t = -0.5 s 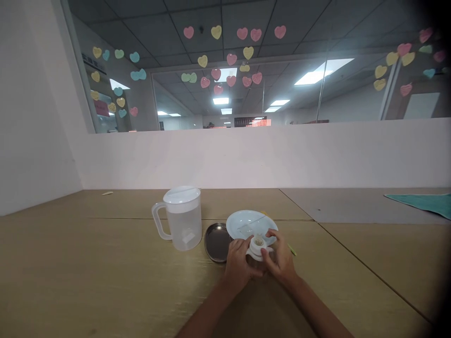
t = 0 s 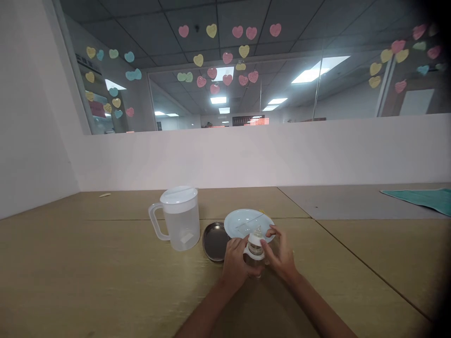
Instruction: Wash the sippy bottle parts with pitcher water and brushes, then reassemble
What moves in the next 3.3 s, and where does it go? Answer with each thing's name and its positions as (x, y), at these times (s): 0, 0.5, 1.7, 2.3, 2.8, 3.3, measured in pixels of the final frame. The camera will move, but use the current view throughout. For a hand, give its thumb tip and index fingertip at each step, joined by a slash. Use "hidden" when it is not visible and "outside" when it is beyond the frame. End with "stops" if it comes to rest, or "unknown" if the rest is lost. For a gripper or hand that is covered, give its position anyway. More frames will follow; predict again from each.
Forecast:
white screw collar ring: (256, 239) (256, 237) (285, 221) (284, 221) (270, 227) (267, 229)
clear silicone nipple: (258, 231) (257, 229) (294, 225) (293, 224) (278, 229) (270, 228)
right hand: (265, 242)/(271, 227) (258, 244)/(258, 230) (281, 223)/(293, 222) (280, 225)/(287, 221) (267, 231)/(277, 228) (264, 234)/(268, 225)

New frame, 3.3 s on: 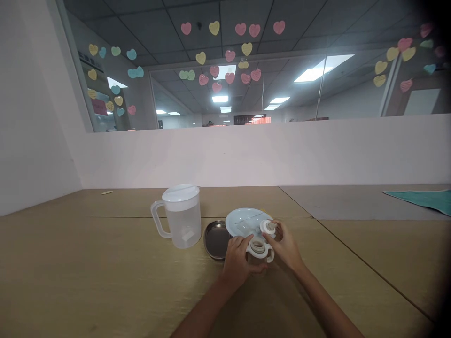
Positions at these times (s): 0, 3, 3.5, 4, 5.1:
clear silicone nipple: (271, 226) (277, 234) (279, 235) hidden (277, 236)
right hand: (265, 233)/(270, 223) (272, 234)/(271, 231) (274, 234)/(273, 227) (274, 232)/(272, 226) (271, 234)/(275, 237)

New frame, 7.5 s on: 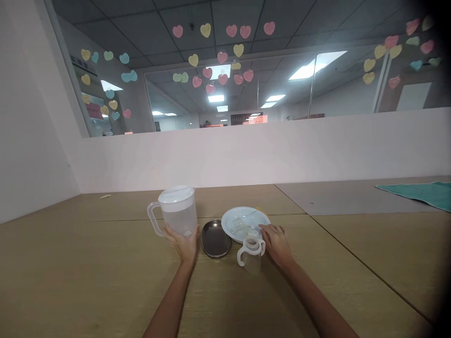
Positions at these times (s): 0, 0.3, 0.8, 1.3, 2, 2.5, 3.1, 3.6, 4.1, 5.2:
clear plastic pitcher with white lid: (179, 214) (179, 214) (189, 208) (202, 211) (206, 214) (209, 214) (208, 214) (205, 210) (203, 213) (211, 220)
left hand: (197, 224)/(170, 222) (194, 224)/(165, 222) (196, 225)/(172, 216) (200, 229)/(190, 215) (202, 232)/(194, 216) (202, 232)/(198, 217) (203, 232)/(198, 216) (207, 231)/(185, 213) (205, 236)/(180, 218) (204, 239)/(185, 224)
right hand: (263, 229)/(258, 227) (264, 229)/(260, 229) (264, 229)/(260, 231) (266, 228)/(262, 230) (261, 237)/(263, 247) stops

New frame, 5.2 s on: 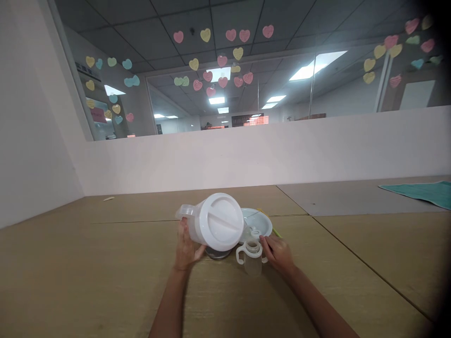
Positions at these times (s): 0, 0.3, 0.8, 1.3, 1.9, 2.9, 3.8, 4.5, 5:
clear plastic pitcher with white lid: (213, 223) (210, 215) (182, 214) (184, 218) stops
yellow sponge brush with green handle: (273, 228) (273, 228) (273, 228) (273, 228) (273, 228) (284, 223) (261, 216) (262, 221) (266, 220)
thin straw with weighted ball: (250, 216) (250, 216) (250, 216) (250, 216) (250, 216) (240, 216) (237, 214) (214, 228) (215, 230)
left hand: (206, 241)/(187, 227) (207, 237)/(186, 221) (196, 229)/(169, 222) (196, 231)/(171, 224) (228, 230)/(231, 227) (239, 211)/(244, 210) (237, 201)/(240, 204) (223, 217)/(220, 222) (220, 220)/(220, 222)
right hand: (262, 239)/(265, 249) (262, 239)/(265, 249) (262, 239)/(264, 249) (263, 238)/(265, 247) (278, 227)/(275, 229) (287, 236)/(289, 226) (278, 232)/(272, 227) (280, 232)/(277, 232) (282, 233)/(280, 232)

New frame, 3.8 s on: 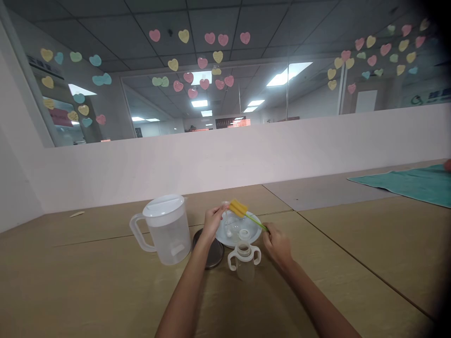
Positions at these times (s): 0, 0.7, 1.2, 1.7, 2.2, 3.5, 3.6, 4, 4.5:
thin straw with weighted ball: (227, 219) (202, 237) (203, 241) (204, 245) stops
clear dome bottle cap: (231, 229) (231, 229) (231, 229) (233, 227) (234, 226) (219, 215) (219, 213) (204, 224) (202, 233)
left hand: (226, 204)/(229, 207) (212, 222)/(209, 229) (209, 227)/(210, 228) unknown
right hand: (268, 232)/(262, 227) (270, 232)/(267, 232) (272, 233)/(269, 232) (271, 232)/(269, 233) (271, 232)/(269, 232) (270, 234)/(258, 223) stops

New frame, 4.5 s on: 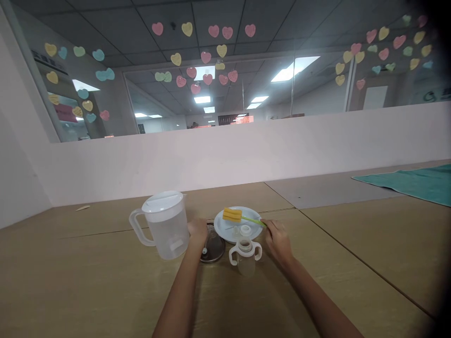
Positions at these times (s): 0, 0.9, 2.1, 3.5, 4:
clear silicone nipple: hidden (232, 226) (236, 217) hidden hidden
yellow sponge brush with green handle: (248, 220) (253, 220) (258, 223) (261, 222) (262, 220)
left hand: (205, 223)/(206, 227) (235, 229)/(236, 228) (232, 212)/(232, 210) (246, 232)/(247, 230) (246, 236)/(244, 232)
right hand: (269, 229)/(260, 221) (275, 230)/(267, 223) (278, 232)/(272, 228) (281, 231)/(275, 225) (282, 231)/(276, 224)

